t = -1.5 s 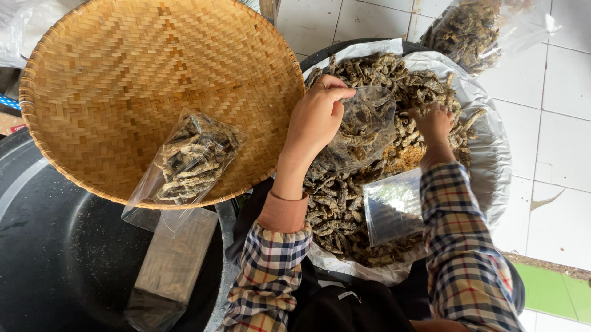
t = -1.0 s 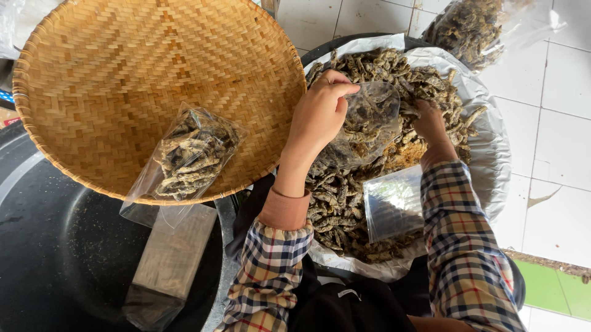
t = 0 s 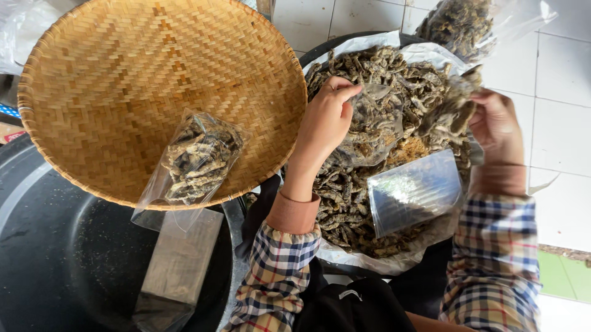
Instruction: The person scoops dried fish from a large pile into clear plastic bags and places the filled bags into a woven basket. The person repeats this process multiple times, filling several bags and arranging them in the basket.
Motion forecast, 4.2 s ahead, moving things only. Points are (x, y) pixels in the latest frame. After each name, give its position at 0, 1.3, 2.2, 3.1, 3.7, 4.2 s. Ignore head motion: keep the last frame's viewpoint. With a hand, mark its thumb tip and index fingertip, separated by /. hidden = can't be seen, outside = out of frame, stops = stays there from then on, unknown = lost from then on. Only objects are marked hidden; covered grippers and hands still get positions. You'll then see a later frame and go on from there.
clear plastic bag: (368, 127) (354, 134) (354, 125) (255, 74) (273, 138) (271, 138)
handful of dried fish: (452, 106) (366, 125) hidden hidden hidden hidden
left hand: (347, 103)/(359, 91) (349, 103)/(362, 92) (324, 95)/(345, 70) (214, 79)/(213, 57) (274, 93)/(271, 83) (392, 164)/(392, 164)
right hand: (475, 94)/(472, 89) (373, 133)/(377, 128) (375, 142)/(379, 135) (302, 61)/(298, 67) (304, 182)/(297, 179) (412, 178)/(412, 169)

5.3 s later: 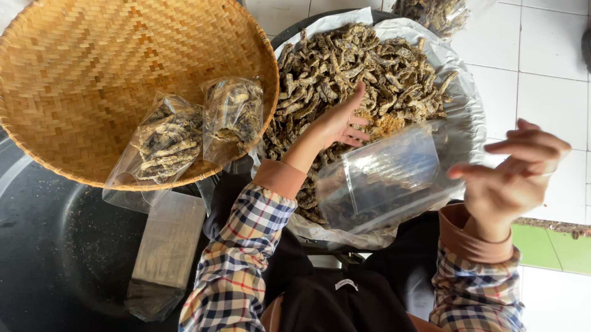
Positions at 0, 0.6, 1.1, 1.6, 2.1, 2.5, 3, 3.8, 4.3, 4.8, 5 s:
clear plastic bag: (392, 177) (482, 169) (523, 138) (476, 146) (435, 126) (405, 157) (377, 160) (387, 120) (330, 102) (326, 98) (324, 102)
left hand: (362, 89)/(356, 99) (389, 158)/(404, 151) (381, 155)/(411, 116) (385, 133)/(423, 139) (381, 106)/(386, 108) (383, 120)/(383, 120) (374, 114)/(374, 108) (402, 124)/(390, 115) (382, 116)/(382, 122) (377, 111)/(380, 119) (377, 110)/(380, 118)
right hand: (450, 169)/(463, 171) outside/(581, 136) outside (520, 90)/(509, 90) (545, 102)/outside (399, 114)/(403, 117) (392, 106)/(396, 112) (422, 98)/(417, 101) (393, 120)/(388, 109) (385, 118)/(384, 106) (383, 119)/(383, 106)

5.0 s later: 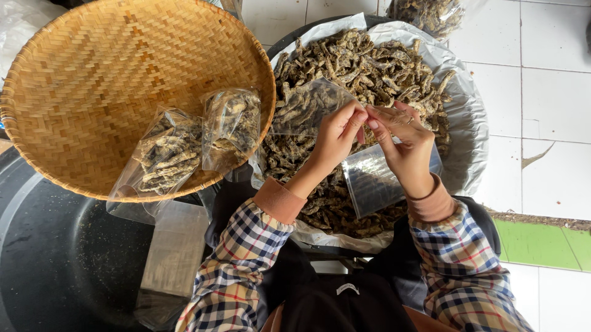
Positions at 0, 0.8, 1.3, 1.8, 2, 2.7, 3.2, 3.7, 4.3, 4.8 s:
clear plastic bag: (314, 109) (315, 105) (315, 107) (316, 103) (312, 113) (362, 115) (344, 73) (342, 140) (301, 135) (293, 125)
left hand: (366, 114)/(370, 122) (367, 115)/(370, 122) (365, 112)/(369, 120) (367, 116)/(360, 123) (366, 118)/(363, 122) (395, 179)/(386, 183) (368, 99)/(368, 91) (334, 92)/(342, 88) (278, 90)/(285, 101) (296, 67)/(292, 78)
right hand: (371, 123)/(371, 110) (371, 120)/(374, 108) (370, 120)/(372, 107) (370, 119)/(371, 110) (378, 115)/(382, 105) (346, 102)/(367, 58) (328, 69)/(348, 30) (417, 64)/(395, 63) (305, 100)/(310, 55) (321, 94)/(323, 57)

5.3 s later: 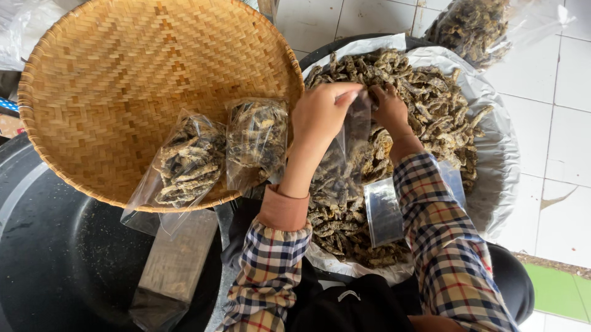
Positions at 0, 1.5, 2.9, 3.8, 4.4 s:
clear plastic bag: (342, 148) (368, 157) (361, 149) (378, 149) (364, 160)
handful of dried fish: hidden hidden (388, 68) (503, 77) (399, 138)
left hand: (352, 92)/(358, 89) (369, 109)/(359, 125) (373, 100)/(374, 96) (380, 97)/(375, 93) (380, 101)/(381, 96)
right hand: (372, 114)/(375, 84) (447, 100)/(444, 85) (368, 105)/(374, 75) (500, 87)/(480, 82) (405, 153)/(405, 131)

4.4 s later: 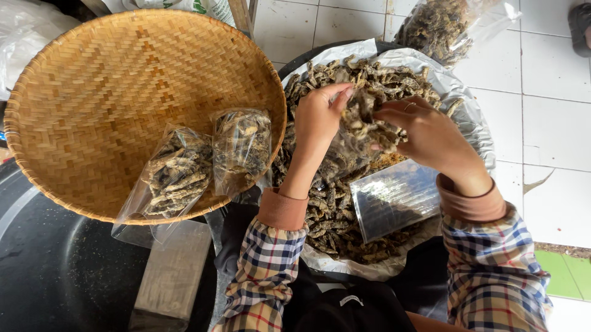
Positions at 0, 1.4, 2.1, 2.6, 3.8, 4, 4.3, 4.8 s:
clear plastic bag: (342, 148) (335, 138) (307, 134) (301, 131) (325, 130) (338, 132) stops
handful of dried fish: hidden hidden hidden hidden (364, 91) (416, 69) (387, 60) (351, 112)
left hand: (350, 91)/(352, 87) (329, 90)/(331, 87) (284, 101)/(282, 96) (281, 99)/(279, 94) (312, 82)/(311, 80) (322, 82)/(319, 79) (321, 84)/(319, 80) (318, 80)/(316, 77)
right hand: (376, 135)/(374, 114) (398, 104)/(364, 70) (328, 117)/(325, 95) (318, 129)/(298, 101) (356, 105)/(359, 87) (396, 90)/(403, 72) (365, 84)/(381, 54) (353, 136)/(351, 101)

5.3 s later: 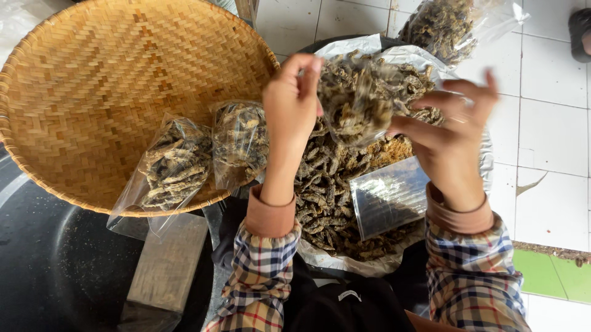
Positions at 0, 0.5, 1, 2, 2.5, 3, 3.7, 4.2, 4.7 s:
clear plastic bag: (357, 103) (346, 118) (348, 119) (421, 86) (438, 112) (445, 122) (431, 140) (425, 149) (407, 128)
left hand: (312, 71)/(318, 76) (316, 85)/(322, 79) (309, 77)/(316, 65) (361, 148)/(371, 152) (343, 128)/(374, 112) (355, 114)/(383, 116) (360, 146)/(369, 130) (362, 154)/(373, 128) (343, 145)/(355, 123)
right hand: (387, 126)/(391, 134) (392, 110)/(383, 122) (390, 119)/(386, 127) unknown

